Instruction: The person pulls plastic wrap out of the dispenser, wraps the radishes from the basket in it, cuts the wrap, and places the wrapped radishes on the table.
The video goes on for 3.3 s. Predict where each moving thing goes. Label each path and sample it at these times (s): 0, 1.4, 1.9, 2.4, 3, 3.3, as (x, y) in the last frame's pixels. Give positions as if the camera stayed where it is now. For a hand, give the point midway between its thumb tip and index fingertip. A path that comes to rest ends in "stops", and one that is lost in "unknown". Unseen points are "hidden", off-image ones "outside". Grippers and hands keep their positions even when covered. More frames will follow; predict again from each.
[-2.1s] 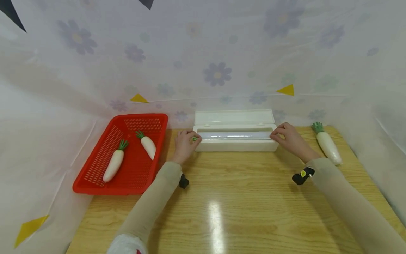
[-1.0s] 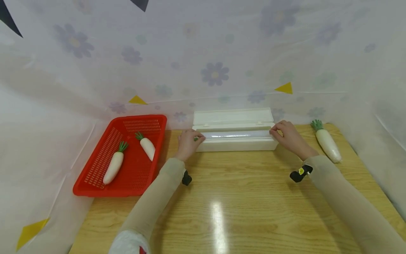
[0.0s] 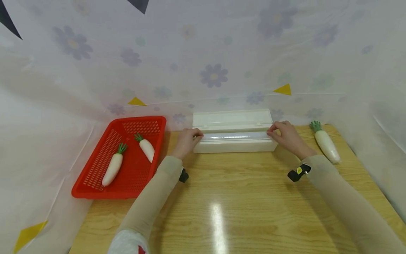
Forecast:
clear plastic wrap sheet: (235, 136) (234, 134) (234, 133) (233, 129) (233, 123) (233, 121)
left hand: (205, 136) (202, 133) (201, 130) (199, 122) (196, 114) (195, 110)
right hand: (271, 133) (268, 132) (270, 128) (272, 119) (275, 110) (277, 105)

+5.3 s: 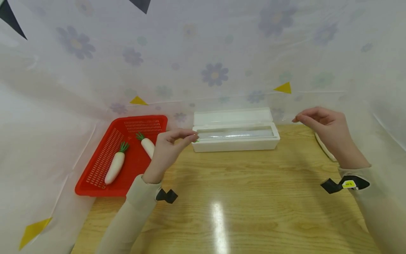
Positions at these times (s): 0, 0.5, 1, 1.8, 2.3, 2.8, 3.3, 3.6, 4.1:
clear plastic wrap sheet: (240, 131) (243, 147) (242, 163) (239, 168) (239, 169) (238, 171) (238, 171) stops
left hand: (198, 136) (202, 168) (207, 193) (204, 204) (205, 205) (207, 194) (206, 197) (206, 191) (176, 136)
right hand: (300, 118) (303, 148) (295, 181) (281, 197) (280, 194) stops

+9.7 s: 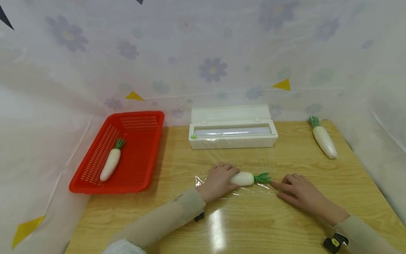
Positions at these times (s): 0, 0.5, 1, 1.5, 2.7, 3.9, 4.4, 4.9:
left hand: (242, 179) (241, 179) (240, 180) (239, 173) (235, 173) (212, 195) (214, 194) (209, 182)
right hand: (276, 190) (277, 189) (277, 190) (277, 189) (276, 188) (282, 192) (283, 177) (283, 171)

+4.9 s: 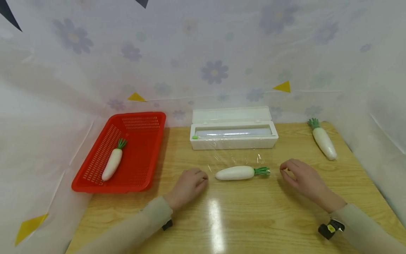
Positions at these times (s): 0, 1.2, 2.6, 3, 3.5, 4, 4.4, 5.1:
white radish with green leaves: (239, 173) (239, 173) (238, 168) (237, 167) (237, 164) (236, 160) (235, 159) (235, 155)
clear plastic wrap sheet: (238, 165) (238, 164) (237, 159) (237, 158) (236, 157) (236, 155) (234, 154) (234, 151)
left hand: (210, 182) (204, 163) (232, 170) (231, 167) (229, 165) (229, 162) (228, 159) (227, 155)
right hand: (283, 172) (280, 160) (247, 170) (247, 167) (246, 164) (245, 159) (246, 158) (245, 154)

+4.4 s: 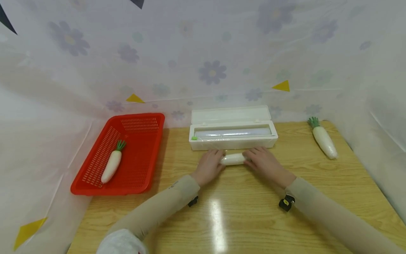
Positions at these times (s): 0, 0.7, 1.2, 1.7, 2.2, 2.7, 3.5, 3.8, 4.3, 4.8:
clear plastic wrap sheet: (233, 155) (232, 151) (231, 151) (230, 151) (228, 153) (219, 156) stops
left hand: (227, 160) (226, 156) (226, 154) (225, 155) (215, 146) (199, 136) stops
right hand: (245, 158) (245, 154) (244, 154) (244, 155) (243, 151) (228, 142) (200, 137) (197, 138) (195, 137) (202, 137)

